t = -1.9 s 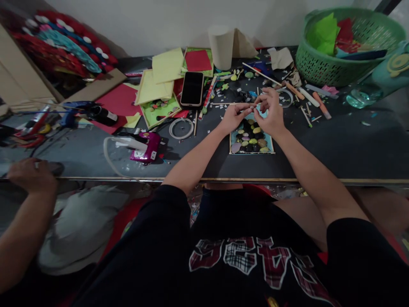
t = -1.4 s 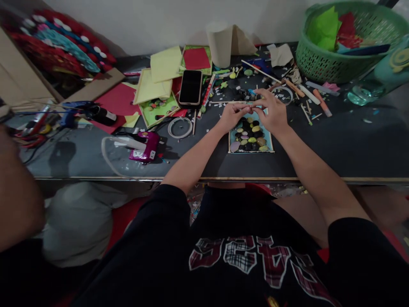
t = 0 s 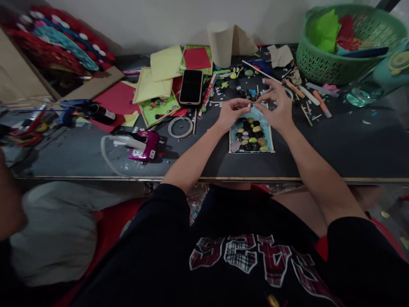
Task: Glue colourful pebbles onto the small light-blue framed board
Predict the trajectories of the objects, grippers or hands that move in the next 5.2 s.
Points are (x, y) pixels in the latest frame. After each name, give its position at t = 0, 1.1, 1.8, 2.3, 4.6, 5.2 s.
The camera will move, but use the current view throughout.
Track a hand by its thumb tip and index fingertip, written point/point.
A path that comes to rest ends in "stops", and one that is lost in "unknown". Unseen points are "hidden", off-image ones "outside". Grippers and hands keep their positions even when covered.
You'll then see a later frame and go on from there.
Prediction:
right hand: (255, 103)/(262, 82) (252, 109)/(260, 97) (250, 112)/(253, 100) (249, 108)/(255, 100) (249, 112)/(257, 97) (250, 111)/(259, 97)

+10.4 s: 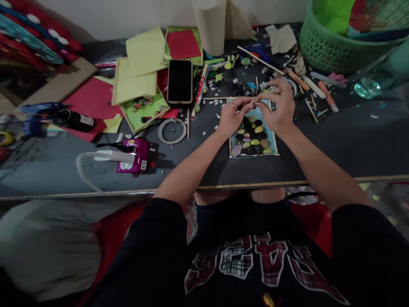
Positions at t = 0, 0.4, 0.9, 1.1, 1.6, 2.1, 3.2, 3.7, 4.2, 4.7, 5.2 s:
small white pebble piece: (253, 102) (253, 103) (251, 104) (251, 105) (246, 102) (243, 101) (242, 98) (244, 99) (245, 100) (248, 103) (249, 103)
left hand: (253, 105)/(256, 102) (252, 108)/(255, 102) (252, 108)/(252, 104) (255, 106)/(251, 108) (248, 101)/(249, 107) (235, 91)/(244, 107) (233, 91)/(245, 105) (236, 92)/(246, 105) (238, 91)/(246, 106) (246, 96)/(248, 109) (249, 99)/(248, 112)
right hand: (255, 104)/(259, 89) (254, 105)/(252, 95) (248, 109)/(247, 102) (248, 107)/(249, 96) (250, 110)/(252, 97) (271, 89)/(270, 89) (283, 81)/(293, 72) (286, 80)/(286, 79) (286, 79)/(282, 78) (252, 106)/(250, 105) (249, 106)/(251, 107)

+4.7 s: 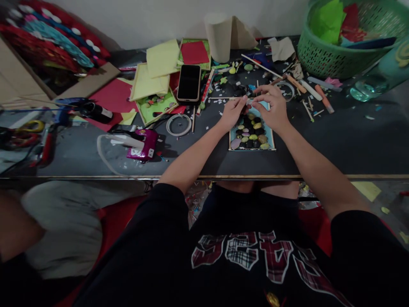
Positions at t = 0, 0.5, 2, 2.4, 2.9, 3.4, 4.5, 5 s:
right hand: (250, 103)/(250, 105) (248, 103)/(251, 106) (251, 102)/(246, 99) (253, 100)/(248, 100) (257, 97)/(251, 98) (252, 100)/(250, 101) (253, 100)/(248, 101) (248, 109)/(242, 99)

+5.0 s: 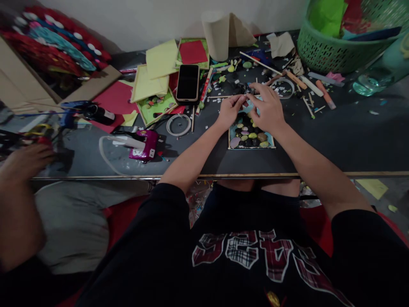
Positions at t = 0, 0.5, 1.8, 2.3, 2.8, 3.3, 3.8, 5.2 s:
left hand: (246, 95)/(247, 103) (244, 94)/(246, 104) (246, 97)/(249, 108) (245, 100)/(251, 91) (252, 104)/(246, 95) (251, 104)/(248, 103) (251, 103)/(248, 102) (247, 102)/(247, 104)
right hand: (247, 107)/(242, 97) (247, 108)/(240, 95) (247, 102)/(242, 95) (248, 101)/(244, 96) (251, 99)/(246, 97) (249, 101)/(245, 99) stops

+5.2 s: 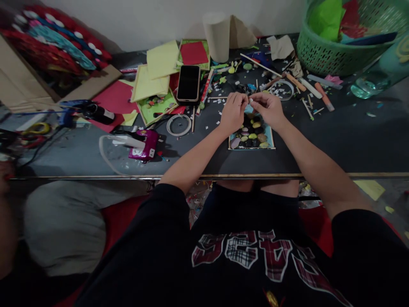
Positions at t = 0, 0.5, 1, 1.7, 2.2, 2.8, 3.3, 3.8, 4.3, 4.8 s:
small white pebble piece: (250, 101) (253, 98) (253, 98) (260, 90) (252, 114) stops
thin white tape roll: (283, 90) (283, 90) (283, 90) (283, 90) (283, 90) (283, 90) (283, 90) (283, 90) (280, 89) (264, 88)
left hand: (247, 103)/(248, 105) (243, 101)/(246, 100) (240, 99)/(246, 86) (245, 103)/(257, 92) (243, 100)/(245, 90) (244, 101)/(240, 92) (244, 103)/(243, 98) (243, 100)/(242, 100) (242, 105)/(239, 107) (241, 98)/(241, 86)
right hand: (250, 104)/(247, 100) (254, 100)/(248, 96) (253, 98)/(247, 97) (254, 88)/(252, 90) (257, 113)/(256, 112) (258, 115)/(257, 115) (256, 114)/(257, 113) (256, 113)/(257, 114) (276, 97)/(275, 92) (260, 94)/(259, 93)

